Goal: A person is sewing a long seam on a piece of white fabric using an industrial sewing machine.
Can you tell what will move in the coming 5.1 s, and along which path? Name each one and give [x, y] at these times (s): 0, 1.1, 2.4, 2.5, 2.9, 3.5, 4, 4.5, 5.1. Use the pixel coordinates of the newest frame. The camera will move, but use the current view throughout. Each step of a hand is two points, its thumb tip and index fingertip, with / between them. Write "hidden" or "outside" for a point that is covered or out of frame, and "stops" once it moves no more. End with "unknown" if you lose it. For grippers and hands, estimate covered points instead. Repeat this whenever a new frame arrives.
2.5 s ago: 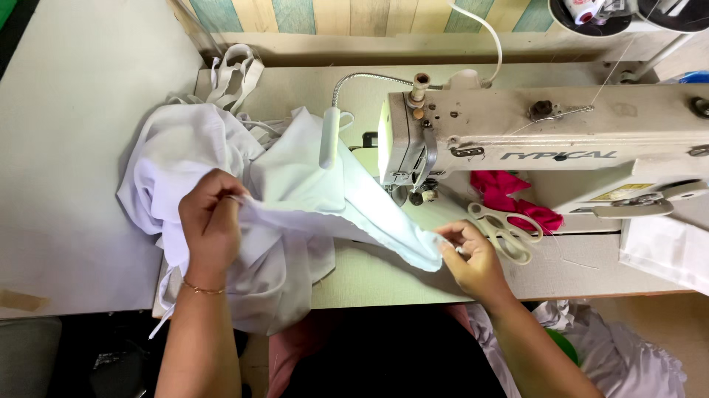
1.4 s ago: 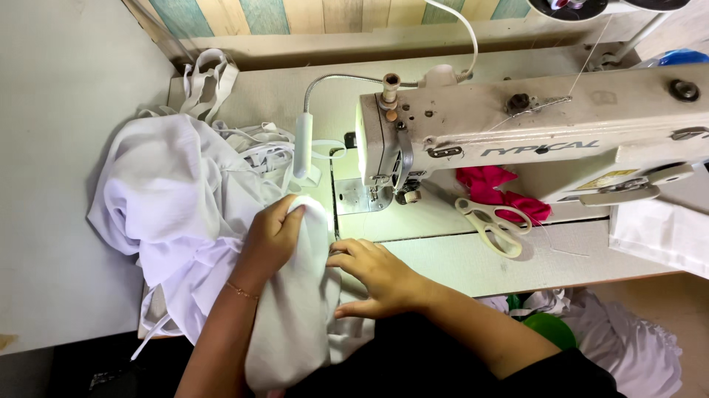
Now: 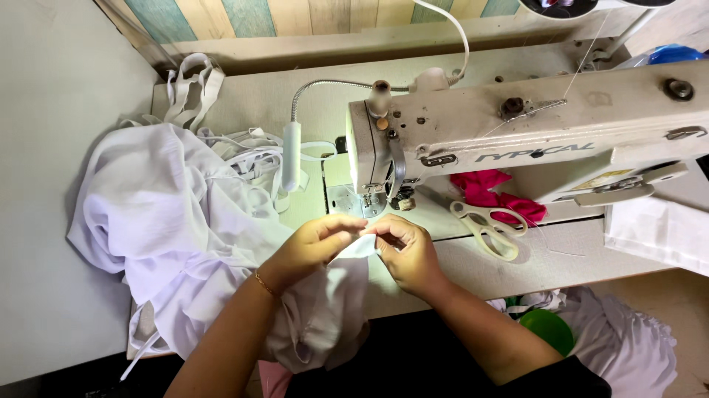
white fabric garment: [327, 296] [332, 298] [330, 292] [332, 291] [334, 291] [343, 283] [342, 282] [344, 284] [350, 291]
left hand: [341, 227]/[361, 224] [358, 239]/[362, 237] [351, 230]/[346, 222] [351, 228]/[347, 220] [335, 227]/[337, 217] [330, 213]/[336, 212] [330, 216]/[336, 214] [333, 221]/[338, 217] [332, 238]/[331, 238]
right hand: [364, 237]/[365, 236] [372, 239]/[374, 223] [360, 269]/[360, 241] [366, 257]/[367, 244] [383, 247]/[385, 228] [391, 237]/[391, 230] [389, 239]/[391, 229] [391, 233]/[392, 223] [386, 258]/[384, 252]

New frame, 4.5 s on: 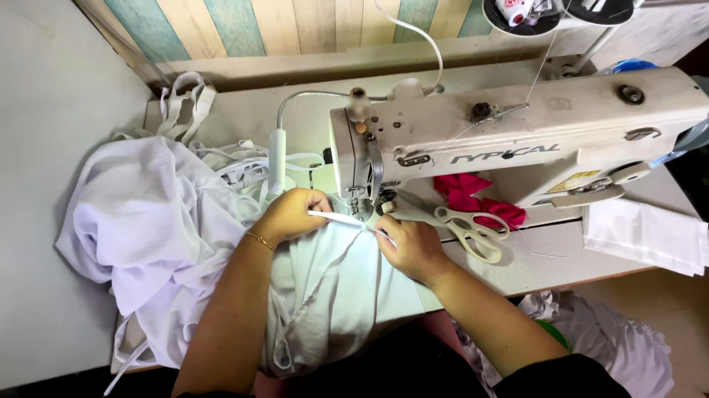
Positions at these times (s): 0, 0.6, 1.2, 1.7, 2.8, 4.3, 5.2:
white fabric garment: [332, 287] [339, 296] [340, 284] [346, 285] [341, 299] [342, 339] [326, 293]
left hand: [321, 225]/[326, 222] [321, 244]/[320, 244] [323, 229]/[323, 226] [333, 209]/[332, 213] [315, 211]/[320, 213] [332, 259]/[335, 263] [330, 214]/[329, 216]
right hand: [378, 237]/[379, 228] [375, 263]/[372, 257] [377, 248]/[386, 253] [385, 234]/[392, 226] [374, 240]/[371, 240] [371, 293]/[384, 296] [364, 220]/[383, 233]

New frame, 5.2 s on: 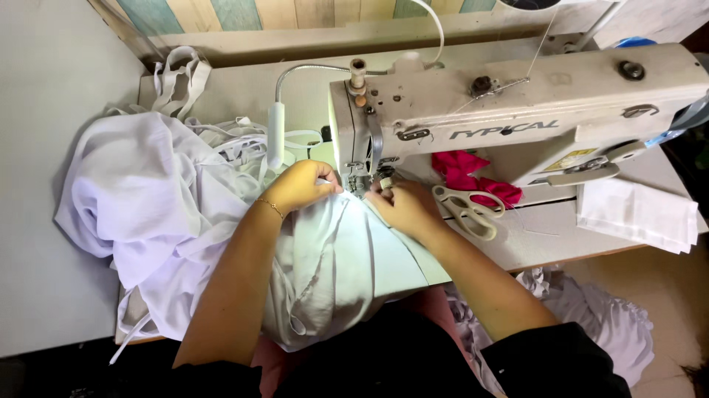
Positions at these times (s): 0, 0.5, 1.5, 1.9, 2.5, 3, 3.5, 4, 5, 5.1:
left hand: [336, 189]/[335, 191] [344, 206]/[344, 203] [338, 206]/[336, 203] [308, 190]/[315, 173] [336, 206]/[337, 204] [346, 198]/[344, 198] [350, 196]/[341, 201] [350, 202]/[344, 202] [341, 193]/[340, 193] [341, 193]/[340, 193]
right hand: [370, 195]/[388, 209] [378, 217]/[380, 213] [375, 220]/[373, 207] [370, 222]/[368, 210] [375, 219]/[375, 207] [366, 220]/[368, 209] [370, 215]/[375, 213] [373, 218]/[377, 211] [386, 219]/[374, 210] [390, 219]/[375, 207]

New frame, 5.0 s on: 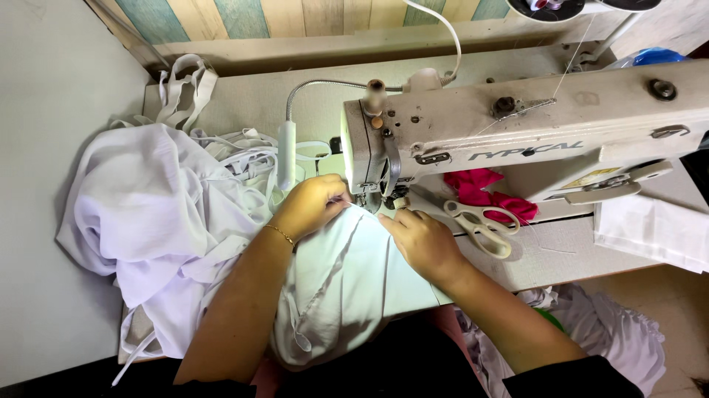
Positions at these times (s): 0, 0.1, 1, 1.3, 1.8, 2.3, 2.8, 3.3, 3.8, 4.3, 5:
left hand: [347, 203]/[346, 203] [346, 203]/[345, 203] [336, 199]/[337, 197] [333, 189]/[336, 193] [375, 222]/[342, 187] [361, 227]/[346, 198] [365, 223]/[352, 184] [365, 213]/[350, 190] [364, 212]/[349, 191] [364, 215]/[349, 193] [365, 212]/[350, 186]
right hand: [393, 230]/[380, 220] [397, 230]/[381, 218] [401, 231]/[383, 223] [401, 231]/[381, 223] [392, 237]/[386, 235] [379, 252]/[369, 229] [382, 246]/[370, 230] [376, 236]/[369, 219] [374, 240]/[367, 217] stops

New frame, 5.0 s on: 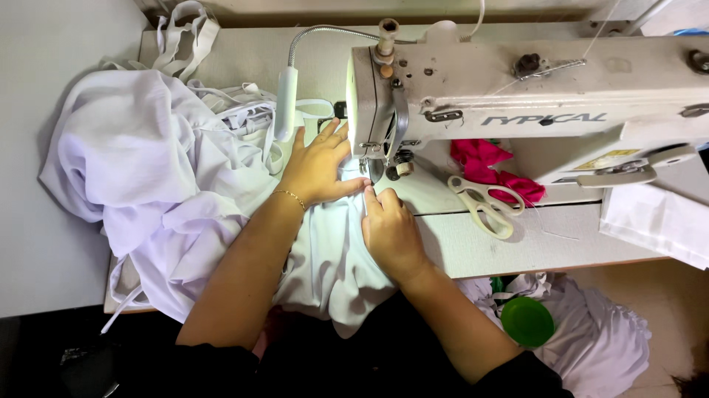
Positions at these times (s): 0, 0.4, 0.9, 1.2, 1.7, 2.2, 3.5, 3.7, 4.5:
left hand: [365, 181]/[352, 155] [365, 180]/[359, 138] [366, 182]/[359, 139] [366, 183]/[356, 152] [364, 184]/[354, 153] [365, 187]/[352, 157] [353, 174]/[356, 147] [364, 177]/[357, 148] [363, 180]/[349, 161]
right hand: [372, 214]/[367, 188] [373, 214]/[368, 190] [372, 215]/[367, 190] [369, 215]/[366, 192] [370, 214]/[365, 190] [374, 213]/[367, 191] [371, 183]/[384, 189] [357, 224]/[367, 223] [379, 192]/[364, 187]

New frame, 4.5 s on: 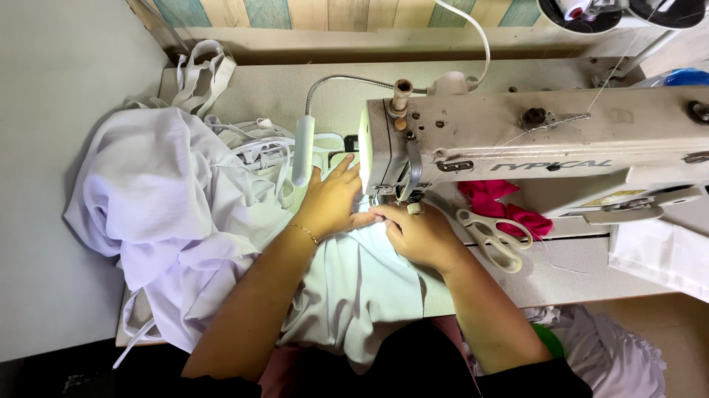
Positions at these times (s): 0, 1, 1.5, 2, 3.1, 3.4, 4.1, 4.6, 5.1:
white fabric garment: [352, 282] [350, 279] [350, 279] [348, 267] [349, 272] [346, 268] stops
left hand: [375, 211]/[361, 191] [371, 220]/[368, 176] [375, 221]/[370, 176] [371, 222]/[374, 173] [377, 224]/[366, 192] [376, 223]/[376, 167] [375, 211]/[372, 164] [374, 207]/[366, 161] [375, 214]/[365, 171]
right hand: [392, 224]/[376, 218] [379, 241]/[373, 219] [390, 237]/[369, 212] [391, 245]/[376, 211] [391, 252]/[390, 247] [391, 251]/[394, 255] [385, 239]/[379, 200] [386, 233]/[377, 202] [392, 231]/[389, 219]

